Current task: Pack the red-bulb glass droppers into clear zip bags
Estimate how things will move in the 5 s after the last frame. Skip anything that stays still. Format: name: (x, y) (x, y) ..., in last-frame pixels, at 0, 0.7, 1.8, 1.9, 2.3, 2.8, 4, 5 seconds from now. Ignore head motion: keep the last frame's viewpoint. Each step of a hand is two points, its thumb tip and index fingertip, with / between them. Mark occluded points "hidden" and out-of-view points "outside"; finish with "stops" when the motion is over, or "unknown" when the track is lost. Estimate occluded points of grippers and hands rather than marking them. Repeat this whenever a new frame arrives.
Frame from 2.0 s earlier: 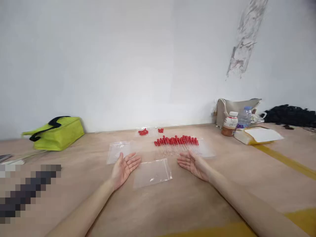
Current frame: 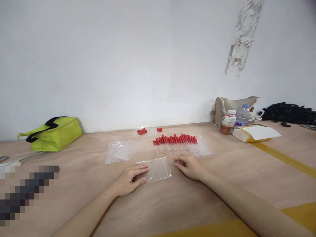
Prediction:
clear zip bag: (153, 170) (153, 170) (158, 171) (158, 171) (159, 170) stops
red-bulb glass dropper: hidden hidden (186, 159) (185, 159) (180, 160) (168, 167) (162, 172) (162, 176)
left hand: (145, 179)/(151, 170) (146, 179)/(151, 170) (147, 179)/(152, 168) (148, 178)/(153, 168) (149, 180)/(154, 169) (149, 180)/(155, 168) (149, 178)/(155, 168) (150, 180)/(157, 173)
right hand: (178, 163)/(173, 161) (168, 146)/(168, 141) (185, 153)/(190, 147) (185, 154)/(190, 149) (182, 156)/(185, 153) (174, 169)/(174, 166) (174, 170)/(174, 169) (174, 169)/(172, 167)

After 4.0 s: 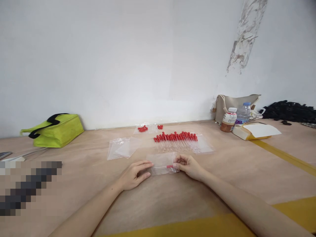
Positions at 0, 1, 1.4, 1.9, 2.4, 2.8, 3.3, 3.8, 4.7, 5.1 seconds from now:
red-bulb glass dropper: hidden hidden hidden hidden hidden (183, 153) (166, 164) (164, 167) stops
red-bulb glass dropper: hidden hidden hidden hidden hidden hidden hidden hidden (179, 138) (185, 152)
left hand: (149, 173)/(156, 164) (151, 176)/(158, 169) (150, 175)/(154, 167) (150, 175)/(154, 171) (151, 174)/(158, 168) (153, 173)/(159, 165) (152, 173)/(157, 161) (153, 173)/(159, 166) stops
right hand: (174, 166)/(174, 165) (175, 165)/(172, 163) (182, 149)/(181, 146) (175, 134)/(176, 134) unknown

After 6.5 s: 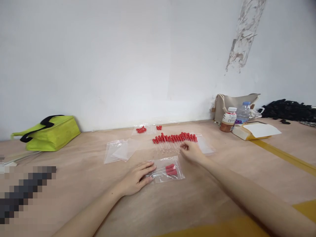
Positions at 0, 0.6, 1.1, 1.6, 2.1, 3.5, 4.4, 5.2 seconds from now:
red-bulb glass dropper: hidden hidden (189, 149) (184, 156) (172, 162) (162, 166) stops
red-bulb glass dropper: hidden hidden hidden hidden hidden (194, 142) (191, 141) (181, 155)
right hand: (181, 149)/(180, 148) (166, 143)/(165, 137) (186, 149)/(193, 139) (185, 152)/(190, 150) (177, 162)/(180, 161) (187, 138)/(185, 138) (194, 130)/(193, 129) (190, 148)/(192, 148)

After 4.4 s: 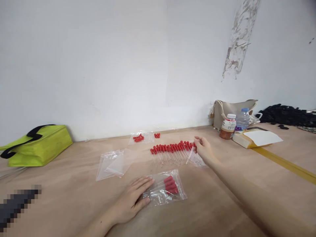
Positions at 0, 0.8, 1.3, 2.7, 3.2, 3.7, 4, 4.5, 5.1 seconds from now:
clear zip bag: (164, 188) (165, 188) (165, 188) (166, 190) (157, 179) (140, 181) (132, 162) stops
red-bulb glass dropper: (165, 192) (165, 192) (165, 192) (165, 192) (153, 185) hidden hidden hidden hidden
red-bulb glass dropper: (163, 189) (163, 189) (163, 189) (163, 189) (154, 180) hidden hidden hidden hidden
red-bulb glass dropper: (162, 185) (162, 185) (162, 185) (162, 185) (155, 177) hidden hidden hidden hidden
red-bulb glass dropper: (160, 182) (160, 182) (160, 182) (160, 182) (157, 174) hidden hidden hidden hidden
red-bulb glass dropper: (192, 151) (182, 169) (178, 172) (163, 179) (158, 170) hidden hidden hidden hidden
right hand: (194, 140)/(194, 138) (191, 161)/(193, 160) (189, 164)/(191, 164) (172, 172)/(176, 175) (170, 168)/(173, 173) (163, 191)/(164, 182) (175, 191)/(173, 181) (178, 190)/(175, 183) (177, 190)/(175, 185)

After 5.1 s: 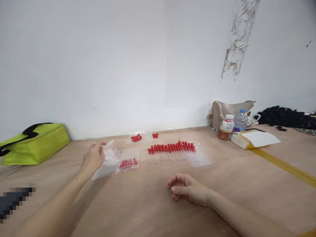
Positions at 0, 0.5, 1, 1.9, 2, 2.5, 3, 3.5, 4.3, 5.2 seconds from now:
clear zip bag: (110, 154) (144, 206) (151, 203) (157, 195) (157, 194) (158, 193) (159, 191) (159, 192) (160, 188) (164, 188)
red-bulb glass dropper: hidden hidden (186, 153) (185, 164) (187, 169) (184, 174) (174, 183) (171, 190) (164, 192) (167, 192)
left hand: (104, 149)/(106, 142) (131, 194)/(133, 173) (149, 230)/(159, 206) (163, 210)/(167, 191) (163, 209)/(167, 191) unknown
right hand: (173, 190)/(172, 185) (173, 190)/(172, 186) (184, 148)/(181, 149) (183, 156)/(187, 146) (186, 163)/(190, 152) (184, 167)/(188, 158) (181, 172)/(182, 170) (175, 191)/(177, 190) (177, 188)/(178, 189) (184, 141)/(183, 141)

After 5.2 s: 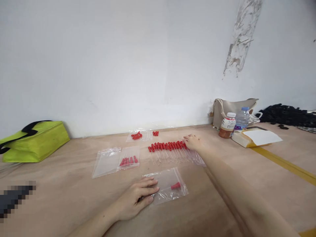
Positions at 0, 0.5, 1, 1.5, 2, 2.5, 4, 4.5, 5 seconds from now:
red-bulb glass dropper: (189, 147) (188, 139) (188, 169) (168, 184) (165, 188) stops
red-bulb glass dropper: hidden hidden hidden hidden hidden hidden (187, 169) (170, 179) (163, 181)
left hand: (153, 199)/(161, 189) (153, 199)/(162, 189) (153, 199)/(158, 179) (153, 199)/(158, 180) (153, 201)/(159, 181) (154, 202)/(162, 187) (154, 200)/(162, 185) (154, 200)/(160, 180) (153, 200)/(161, 182)
right hand: (184, 139)/(184, 139) (187, 130)/(186, 133) (197, 155)/(198, 158) (179, 180)/(177, 178) (177, 183)/(178, 186) (182, 190)/(179, 182) (188, 164)/(193, 160) (179, 176)/(181, 172) (178, 176)/(175, 179)

